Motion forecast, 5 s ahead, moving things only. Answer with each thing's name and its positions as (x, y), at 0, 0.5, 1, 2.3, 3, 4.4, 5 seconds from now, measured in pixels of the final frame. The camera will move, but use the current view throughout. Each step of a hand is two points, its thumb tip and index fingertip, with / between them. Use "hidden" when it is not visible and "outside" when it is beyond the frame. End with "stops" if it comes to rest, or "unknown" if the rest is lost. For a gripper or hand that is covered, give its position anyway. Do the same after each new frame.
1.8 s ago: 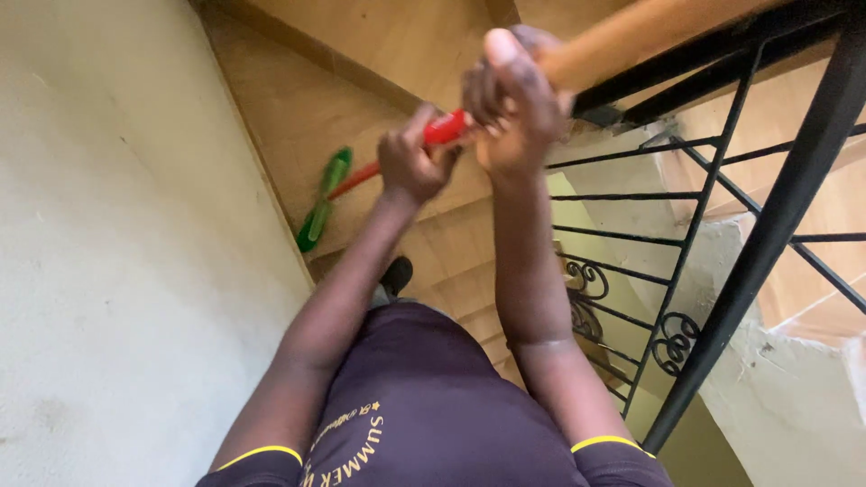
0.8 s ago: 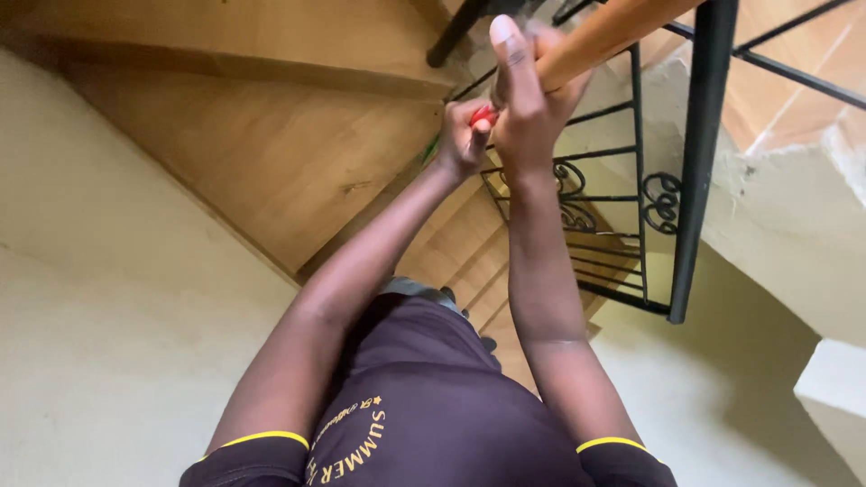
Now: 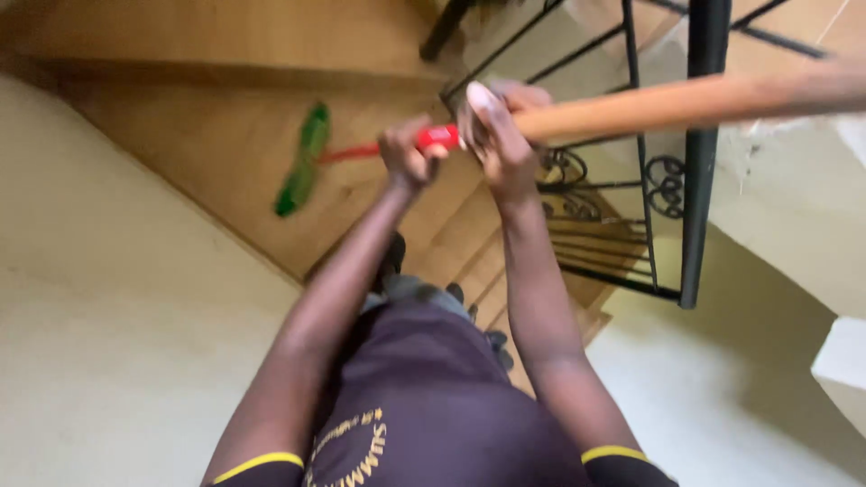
broom with green head and red-and-wood handle: (433, 138) (499, 129) (420, 136) (486, 116) (490, 139) (398, 45) outside
left hand: (450, 149)/(431, 131) (505, 138)/(497, 139) (437, 141)/(420, 144) (488, 122)/(480, 123) (487, 151)/(477, 159) (447, 48)/(414, 47) outside
right hand: (491, 104)/(494, 107) (563, 49)/(568, 105) (499, 65)/(501, 50) (556, 65)/(536, 82) (570, 64)/(567, 77) outside outside

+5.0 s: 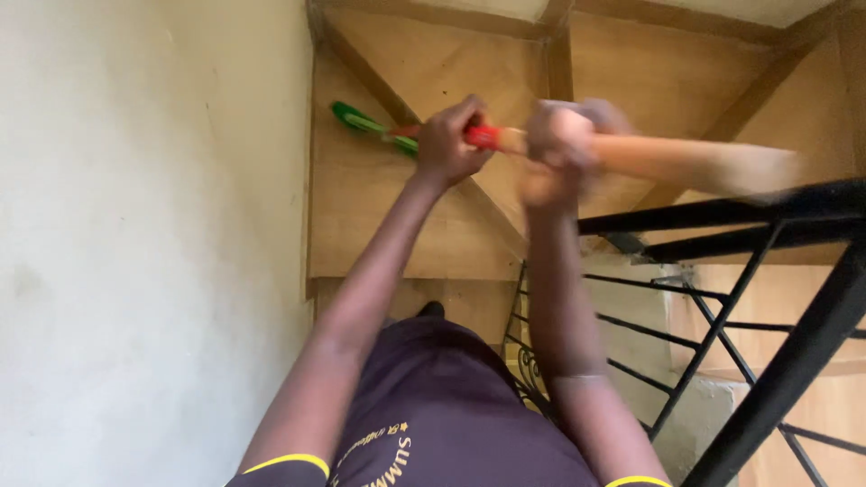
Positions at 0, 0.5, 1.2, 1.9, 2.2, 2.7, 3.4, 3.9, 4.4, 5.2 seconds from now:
broom with green head and red-and-wood handle: (480, 137) (452, 94) (437, 85) (499, 132) (453, 91) (517, 130) (438, 135) (430, 154) (399, 136) (407, 100)
left hand: (505, 127)/(481, 117) (473, 92)/(456, 78) (443, 87)/(447, 59) (494, 98)/(488, 141) (435, 71)/(448, 98) (529, 137)/(509, 134) (451, 141)/(436, 140) (444, 162)/(434, 152) (417, 144)/(415, 134) (415, 112)/(411, 94)
right hand: (557, 101)/(555, 127) outside/(474, 18) (440, 50)/(470, 85) (610, 83)/(635, 113) (537, 21)/(550, 51) (673, 35)/(681, 72) (550, 56)/(561, 80) (542, 83)/(562, 120) (465, 30)/(515, 89) outside

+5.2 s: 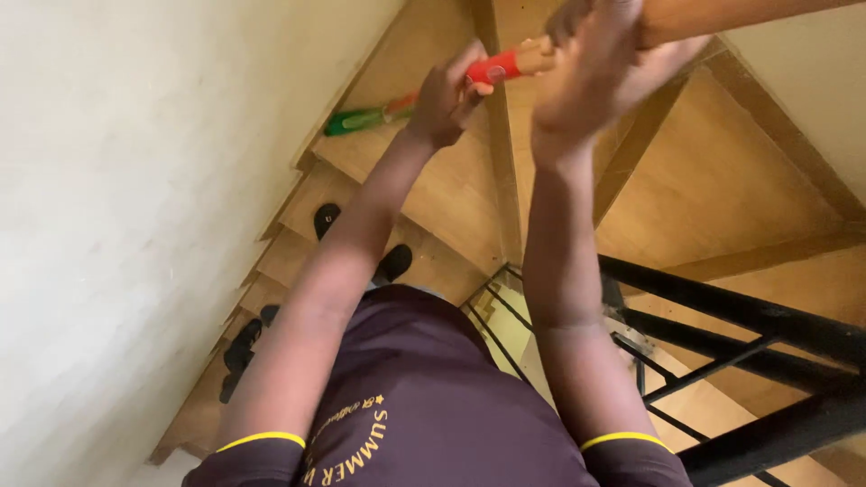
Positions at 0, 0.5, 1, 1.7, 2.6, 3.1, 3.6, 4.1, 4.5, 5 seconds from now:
broom with green head and red-and-wood handle: (487, 70) (504, 112) (512, 97) (578, 131) (573, 162) (505, 80) (497, 119) (501, 36) (477, 40) (489, 24)
left hand: (488, 85)/(479, 70) (493, 134)/(495, 133) (491, 108)/(484, 118) (566, 140)/(532, 138) (536, 171)/(523, 193) (483, 92)/(487, 112) (478, 135)/(475, 157) (488, 47)/(503, 59) (467, 60)/(473, 74) (486, 57)/(495, 62)
right hand: outside outside/(694, 26) (686, 40)/(628, 37) outside/(830, 114) (856, 100)/(751, 83) (661, 22)/(600, 22) (664, 48)/(584, 35) outside outside outside

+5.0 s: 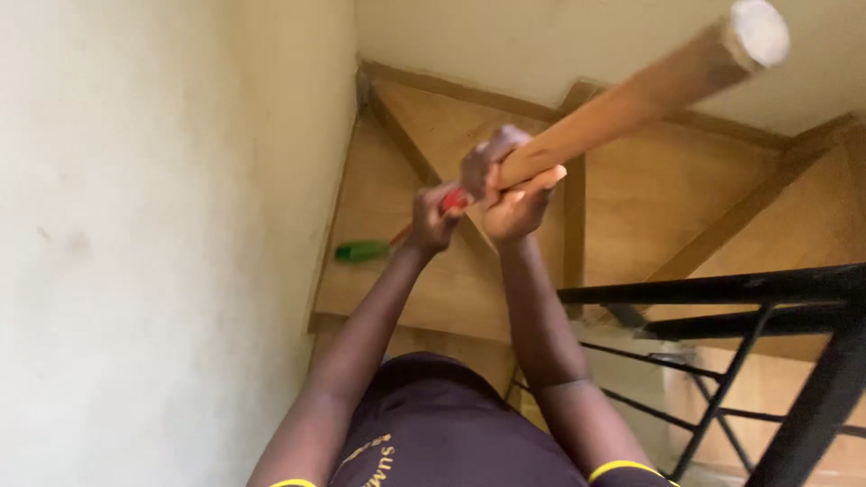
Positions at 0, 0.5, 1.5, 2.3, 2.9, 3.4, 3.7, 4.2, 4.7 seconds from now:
broom with green head and red-and-wood handle: (453, 202) (428, 193) (523, 330) (569, 369) (581, 382) (671, 419) (682, 414) (664, 395) (638, 394)
left hand: (455, 215)/(460, 205) (424, 201)/(424, 201) (517, 333)/(512, 322) (555, 371)/(528, 352) (558, 386)/(533, 362) (691, 451)/(655, 419) (690, 436)/(643, 409) (675, 416)/(627, 391) (669, 424)/(619, 401)
right hand: (560, 190)/(497, 187) (503, 218)/(465, 187) (634, 388)/(579, 332) outside/(712, 424) outside/(729, 460) outside outside outside/(769, 471) outside/(750, 463)

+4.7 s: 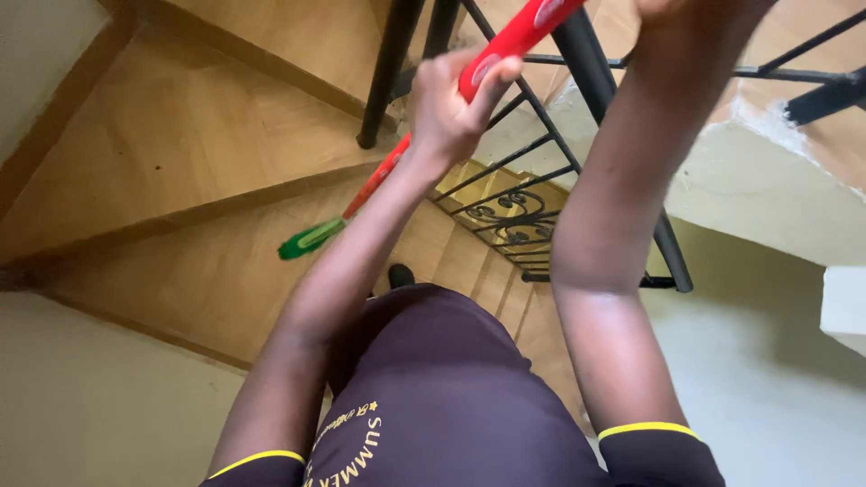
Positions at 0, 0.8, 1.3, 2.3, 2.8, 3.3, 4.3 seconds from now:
broom with green head and red-and-wood handle: (484, 70) (471, 99) (482, 100) (494, 119) (461, 120) (476, 110) (472, 93)
left hand: (521, 68)/(491, 92) (477, 114)/(469, 105) (485, 113)/(475, 101) (517, 117)/(499, 114) (467, 116)/(473, 102) (499, 110)/(501, 106) (520, 105)/(503, 97)
right hand: outside/(632, 8) (607, 5)/(538, 29) (653, 12)/(578, 14) (605, 136)/(550, 86) (473, 127)/(458, 107) (527, 110)/(501, 86) (531, 81)/(500, 73)

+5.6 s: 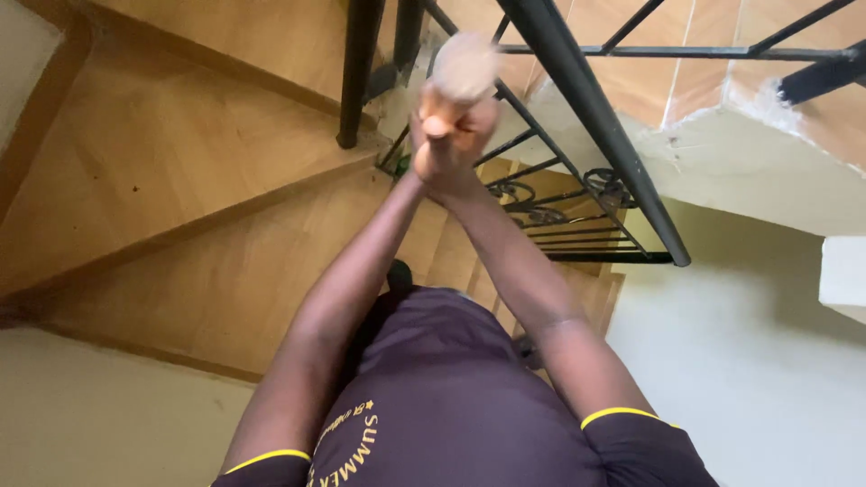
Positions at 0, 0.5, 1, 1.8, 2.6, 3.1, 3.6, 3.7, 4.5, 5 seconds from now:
broom with green head and red-and-wood handle: (436, 119) (503, 40) (447, 52) (399, 103) (381, 128) (382, 116) (372, 120) (368, 117) (357, 138) (355, 106)
left hand: (465, 109)/(459, 114) (548, 34)/(526, 39) (458, 53)/(449, 43) (419, 109)/(411, 102) (400, 120)/(386, 134) (404, 113)/(386, 121) (392, 124)/(400, 100) (387, 118)/(385, 116) (379, 131)/(368, 143) (365, 120)/(363, 126)
right hand: (437, 124)/(431, 110) (567, 13)/(495, 22) unknown

